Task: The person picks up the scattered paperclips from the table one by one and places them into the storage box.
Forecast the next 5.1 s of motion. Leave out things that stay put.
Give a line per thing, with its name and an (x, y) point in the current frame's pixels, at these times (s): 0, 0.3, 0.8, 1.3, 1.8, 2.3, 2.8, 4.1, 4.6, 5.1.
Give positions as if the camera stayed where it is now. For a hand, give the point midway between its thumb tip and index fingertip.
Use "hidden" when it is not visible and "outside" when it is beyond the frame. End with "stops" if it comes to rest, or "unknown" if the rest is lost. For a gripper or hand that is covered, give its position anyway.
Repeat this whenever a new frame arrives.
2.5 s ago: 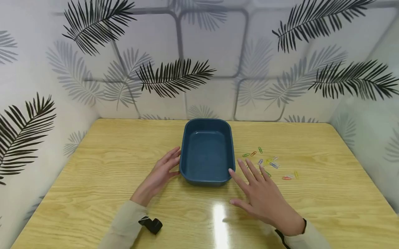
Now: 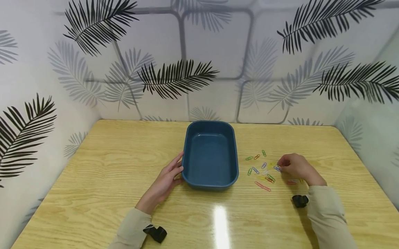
white paperclip: (277, 167) (278, 167) (278, 163) (271, 155) (253, 149) (242, 146) (234, 153) (205, 166) stops
right hand: (274, 164) (274, 164) (273, 161) (265, 151) (250, 146) (240, 145) (233, 149) (233, 150) (235, 150) (243, 149)

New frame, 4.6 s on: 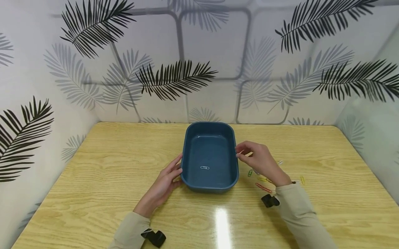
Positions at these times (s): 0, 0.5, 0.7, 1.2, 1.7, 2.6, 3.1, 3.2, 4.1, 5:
white paperclip: (280, 163) (280, 163) (280, 163) (280, 163) (280, 163) (279, 163) (279, 162) (279, 162) (272, 153) (258, 150)
right hand: (235, 151) (243, 150) (249, 150) (263, 152) (275, 155) (275, 162) (275, 160) (275, 159) (266, 150) (254, 147)

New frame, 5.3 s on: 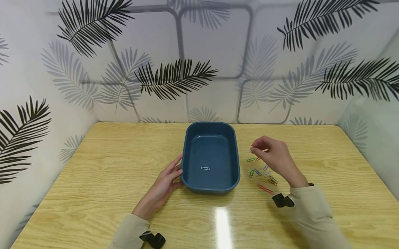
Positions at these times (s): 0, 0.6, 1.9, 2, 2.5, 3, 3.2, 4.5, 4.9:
white paperclip: (251, 150) (243, 154) (212, 169) stops
right hand: (249, 147) (240, 152) (235, 157) (235, 157) (238, 155) (257, 147) (262, 146) (263, 166) (262, 170)

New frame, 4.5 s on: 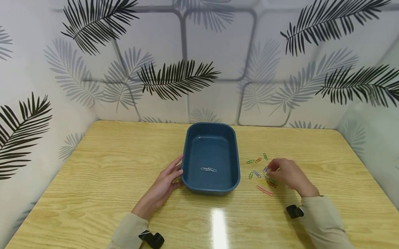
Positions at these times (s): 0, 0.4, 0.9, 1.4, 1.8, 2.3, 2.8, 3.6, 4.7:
white paperclip: (267, 176) (267, 176) (267, 176) (267, 175) (264, 171) (260, 171) (256, 162) (249, 162) (237, 172)
right hand: (263, 168) (262, 172) (262, 174) (261, 173) (259, 169) (255, 168) (253, 160) (246, 158) (234, 167)

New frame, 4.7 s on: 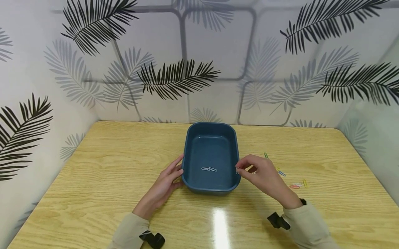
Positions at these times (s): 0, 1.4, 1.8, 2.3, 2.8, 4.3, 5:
white paperclip: (238, 172) (200, 175) stops
white paperclip: (298, 183) (298, 183) (298, 183) (298, 183) (298, 183) (292, 171) (287, 166)
right hand: (235, 166) (246, 164) (262, 159) (286, 161) (292, 171) (285, 167) (280, 163)

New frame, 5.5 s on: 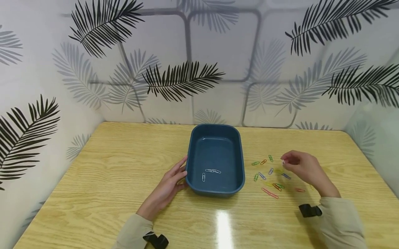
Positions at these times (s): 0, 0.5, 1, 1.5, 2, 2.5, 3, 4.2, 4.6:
white paperclip: (283, 162) (277, 161) (261, 164) (254, 162) (248, 155) (243, 158) (241, 160) (219, 174) (219, 174)
right hand: (277, 159) (271, 158) (257, 160) (250, 156) (245, 153) (241, 155) stops

